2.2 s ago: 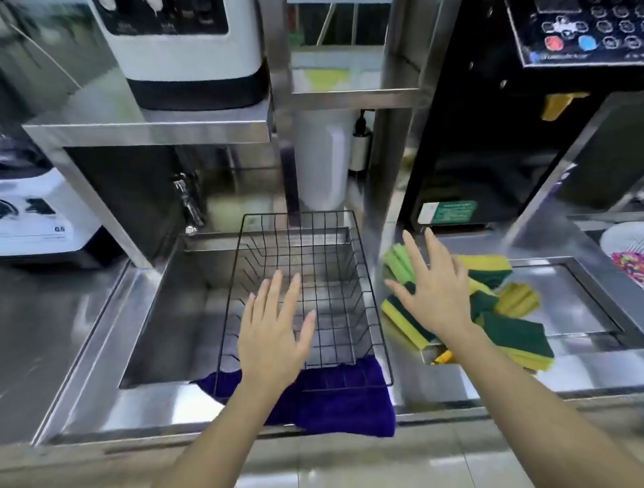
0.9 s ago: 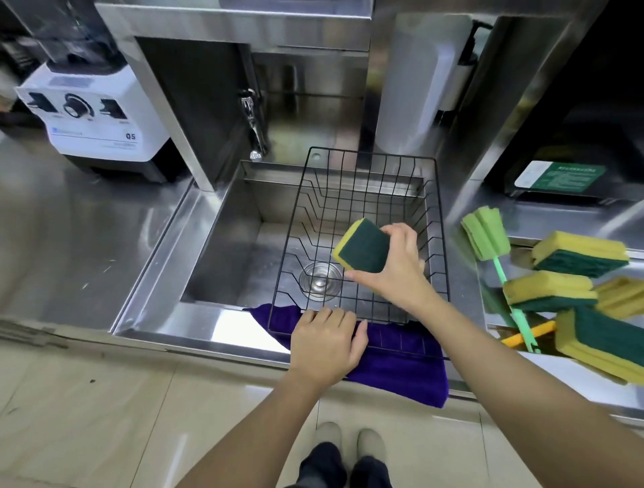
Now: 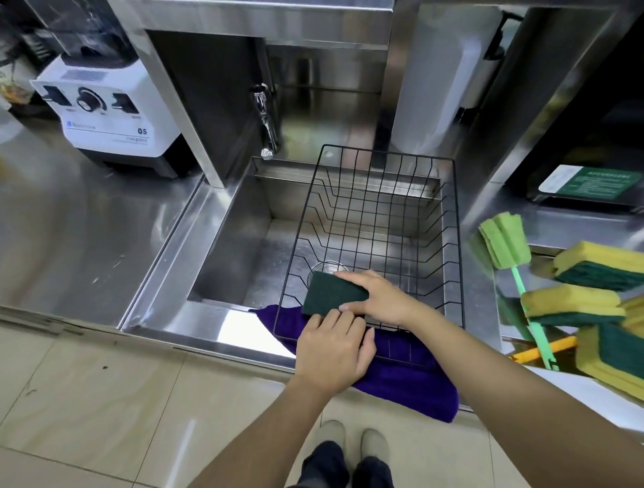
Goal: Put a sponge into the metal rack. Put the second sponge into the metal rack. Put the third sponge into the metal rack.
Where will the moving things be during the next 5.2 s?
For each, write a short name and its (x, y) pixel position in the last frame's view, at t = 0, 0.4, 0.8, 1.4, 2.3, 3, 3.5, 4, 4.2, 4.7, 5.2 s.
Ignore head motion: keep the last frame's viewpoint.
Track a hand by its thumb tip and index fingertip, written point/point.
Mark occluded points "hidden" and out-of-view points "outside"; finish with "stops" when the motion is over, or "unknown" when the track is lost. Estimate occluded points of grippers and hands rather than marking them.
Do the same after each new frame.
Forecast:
yellow and green sponge: (573, 305) (573, 305) (573, 305) (548, 277) (379, 232) (350, 261) stops
yellow and green sponge: (614, 359) (614, 359) (614, 359) (614, 359) (614, 359) (614, 359) (614, 359) (614, 359) (598, 361) (583, 347) (452, 223)
left hand: (366, 322)/(352, 326) (366, 321)/(352, 323) (459, 355)/(429, 349) (458, 354)/(427, 347) (363, 316)/(342, 328) (362, 319)/(343, 329) (361, 319)/(343, 328) (455, 346)/(428, 342) (457, 351)/(427, 345) (457, 351)/(426, 345) (381, 317)/(358, 327)
right hand: (339, 306)/(333, 272) (358, 291)/(363, 265) (476, 266)/(468, 251) (563, 296)/(590, 279) (384, 234)/(396, 231) (359, 267)/(371, 261) (370, 267)/(379, 265) (541, 269)/(534, 267) (601, 314)/outside (582, 331)/(597, 328) (467, 219)/(471, 217)

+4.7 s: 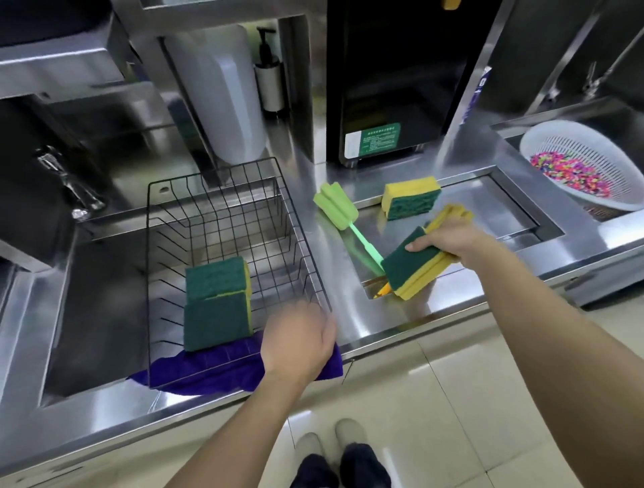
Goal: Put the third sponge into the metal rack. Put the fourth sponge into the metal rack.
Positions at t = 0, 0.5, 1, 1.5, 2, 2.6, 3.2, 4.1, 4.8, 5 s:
yellow and green sponge: (419, 262) (283, 210) (238, 222) (219, 248) (213, 247) stops
yellow and green sponge: (411, 198) (411, 198) (411, 198) (411, 198) (411, 198) (411, 198) (405, 212) (262, 181) (220, 203) (216, 205)
left hand: (327, 311)/(308, 320) (253, 316)/(241, 336) (249, 323)/(239, 340) (249, 323)/(240, 339) (246, 324)/(239, 340) (290, 320)/(277, 334) (300, 313)/(287, 327) (233, 321)/(227, 339) (237, 321)/(231, 342) (237, 322)/(232, 342)
right hand: (404, 250)/(414, 244) (282, 202)/(284, 199) (235, 219)/(248, 214) (219, 238)/(231, 234) (234, 234)/(245, 229) (378, 206)/(368, 181) (413, 213)/(411, 196) (263, 193)/(277, 178) (225, 200)/(244, 200) (230, 210)/(239, 205)

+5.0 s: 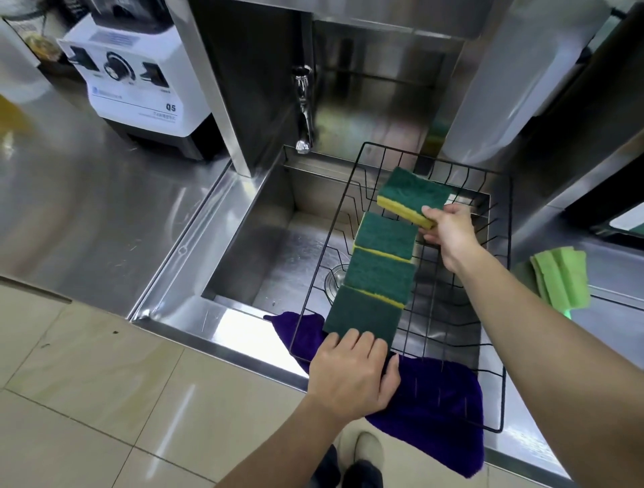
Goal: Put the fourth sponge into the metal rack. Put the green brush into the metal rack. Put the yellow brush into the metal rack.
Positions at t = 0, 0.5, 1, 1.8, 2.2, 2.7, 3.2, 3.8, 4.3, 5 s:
yellow and green sponge: (414, 196) (399, 206) stops
green sponge brush: (565, 302) (565, 302) (565, 302) (583, 333) (613, 305) (486, 255) (431, 277) stops
left hand: (392, 345)/(370, 355) (391, 346)/(371, 357) (388, 347)/(370, 357) (400, 348)/(373, 353) (424, 369)/(394, 367) (424, 369)/(395, 368) (424, 368)/(396, 369) (459, 395)/(422, 380) (471, 411)/(431, 385) (479, 413)/(435, 388)
right hand: (424, 208)/(436, 209) (412, 211)/(425, 213) (413, 231)/(421, 217) (551, 321)/(580, 320) (594, 306)/(593, 310) (460, 254)/(470, 263) (418, 308)/(423, 297) (570, 312)/(577, 303) (610, 396)/outside (603, 291)/outside

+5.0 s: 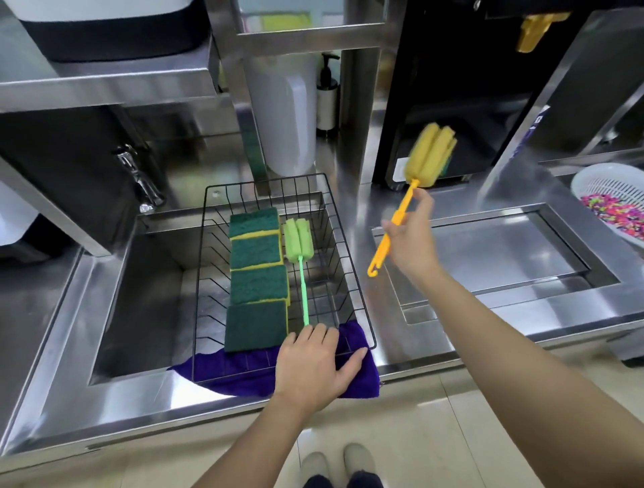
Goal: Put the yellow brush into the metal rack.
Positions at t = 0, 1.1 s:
yellow sponge brush: (411, 192) (292, 265)
left hand: (358, 342)/(329, 345) (317, 336)/(295, 350)
right hand: (388, 220)/(412, 190) (299, 289)/(309, 275)

